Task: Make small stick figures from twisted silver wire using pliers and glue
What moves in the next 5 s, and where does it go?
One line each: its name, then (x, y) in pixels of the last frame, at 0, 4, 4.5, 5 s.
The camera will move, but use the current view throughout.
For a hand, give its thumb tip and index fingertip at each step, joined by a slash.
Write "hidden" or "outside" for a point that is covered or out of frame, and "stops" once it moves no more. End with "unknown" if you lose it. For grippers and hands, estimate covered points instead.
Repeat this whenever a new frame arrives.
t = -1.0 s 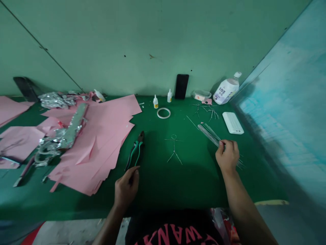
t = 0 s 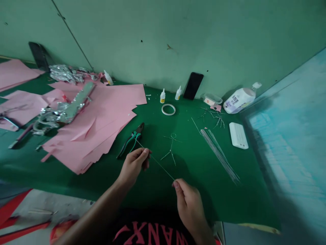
thin silver wire strand: (155, 160) (190, 154) (197, 160) (191, 163)
right hand: (176, 182)/(172, 190) (198, 180)/(192, 179) (197, 183)/(192, 174) (187, 180)/(185, 170)

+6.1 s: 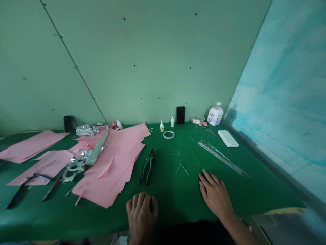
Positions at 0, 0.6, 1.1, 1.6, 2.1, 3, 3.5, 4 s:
thin silver wire strand: (195, 157) (195, 157) (195, 157) (199, 159) (196, 158) (188, 146) (167, 123) (165, 119)
left hand: (151, 197)/(152, 202) (152, 200)/(151, 213) (152, 200)/(151, 212) (153, 198)/(152, 209) (189, 172)/(185, 162) (181, 144)/(184, 145) (166, 126)/(168, 127) (167, 124)/(166, 126)
right hand: (200, 184)/(198, 175) (204, 183)/(208, 174) (204, 182)/(208, 172) (200, 171)/(201, 166) (196, 168)/(197, 163) (204, 159)/(198, 157) (174, 127)/(173, 129) (172, 124)/(172, 126)

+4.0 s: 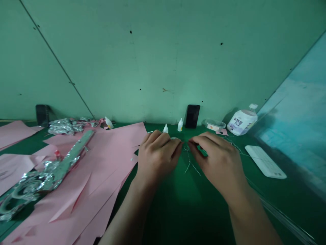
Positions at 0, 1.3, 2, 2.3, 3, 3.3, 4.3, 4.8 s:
thin silver wire strand: (185, 142) (185, 151) (190, 147) (191, 148) (188, 148) (190, 149) (224, 134) (217, 130)
small white glue bottle with yellow label: (166, 130) (166, 130) (166, 130) (166, 130) (166, 130) (166, 130) (166, 130) (196, 145)
left hand: (181, 141)/(179, 144) (186, 158)/(182, 164) (185, 154)/(185, 160) (185, 154)/(191, 175) (182, 152)/(187, 165) (181, 152)/(184, 164) (174, 133)/(169, 130) (204, 153)/(201, 129)
right hand: (192, 144)/(190, 145) (197, 148)/(187, 151) (202, 145)/(196, 151) (204, 146)/(197, 151) (197, 153)/(187, 151) (199, 151)/(188, 148) (234, 132)/(227, 133) (228, 134)/(223, 133)

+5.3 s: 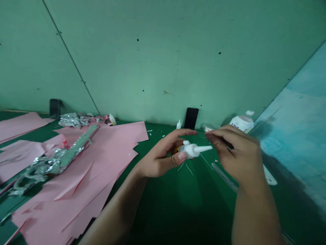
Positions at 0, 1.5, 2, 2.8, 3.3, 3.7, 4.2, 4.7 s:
thin silver wire strand: (203, 133) (194, 138) hidden hidden hidden hidden (188, 139) (187, 137)
small white glue bottle with yellow label: (190, 150) (187, 147) (188, 142) (188, 135) (189, 134) (186, 135) (184, 133) (181, 132)
left hand: (187, 155)/(195, 133) (187, 155)/(194, 142) (183, 146)/(192, 134) (183, 134)/(184, 126) (184, 132)/(188, 127) (189, 135)/(187, 134) (186, 136)/(183, 133) (184, 134)/(181, 132)
right hand: (210, 136)/(205, 136) (189, 149)/(194, 141) (191, 149)/(193, 139) (190, 138)/(191, 136) (192, 136)/(191, 135) (190, 141)/(188, 140) (190, 137)/(188, 139) (189, 137)/(186, 140)

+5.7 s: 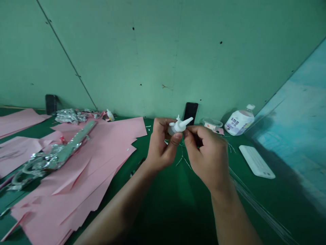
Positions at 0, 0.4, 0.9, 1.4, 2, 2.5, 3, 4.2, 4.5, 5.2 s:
thin silver wire strand: (184, 133) hidden hidden hidden hidden hidden hidden (178, 139) (177, 139) hidden
small white glue bottle with yellow label: (178, 127) (176, 128) (173, 129) (176, 127) (177, 129) (178, 130) (174, 130) (174, 131) (172, 131) (175, 133)
left hand: (181, 134)/(177, 126) (178, 133)/(172, 125) (176, 135)/(169, 131) (178, 135)/(174, 116) (179, 137)/(184, 120) (179, 136)/(183, 125) (173, 136)/(177, 126) (171, 135)/(178, 127) (170, 137)/(175, 128) (176, 138)/(177, 127)
right hand: (186, 132)/(183, 136) (184, 135)/(178, 134) (172, 134)/(174, 127) (183, 134)/(182, 123) (188, 131)/(183, 124) (183, 135)/(182, 127) (184, 134)/(180, 131) (183, 135)/(180, 137) (182, 136)/(179, 137) (187, 135)/(182, 138)

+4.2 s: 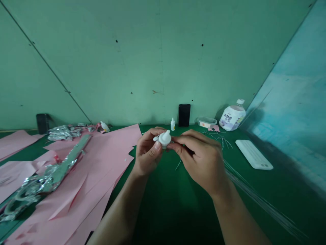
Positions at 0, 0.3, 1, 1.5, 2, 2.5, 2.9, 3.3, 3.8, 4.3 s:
small white glue bottle with yellow label: (164, 139) (162, 140) (165, 141) (161, 139) (162, 139) (161, 155) (160, 169) stops
left hand: (161, 144)/(167, 135) (160, 146)/(164, 136) (166, 146)/(165, 135) (163, 142)/(162, 140) (164, 143)/(161, 133) unknown
right hand: (173, 142)/(170, 144) (171, 143)/(169, 144) (176, 141)/(172, 146) (161, 146)/(161, 138) (168, 142)/(174, 132) (170, 145)/(174, 128) (162, 160)/(168, 128) (167, 146)/(173, 135) (168, 147)/(169, 139) (173, 144)/(169, 137)

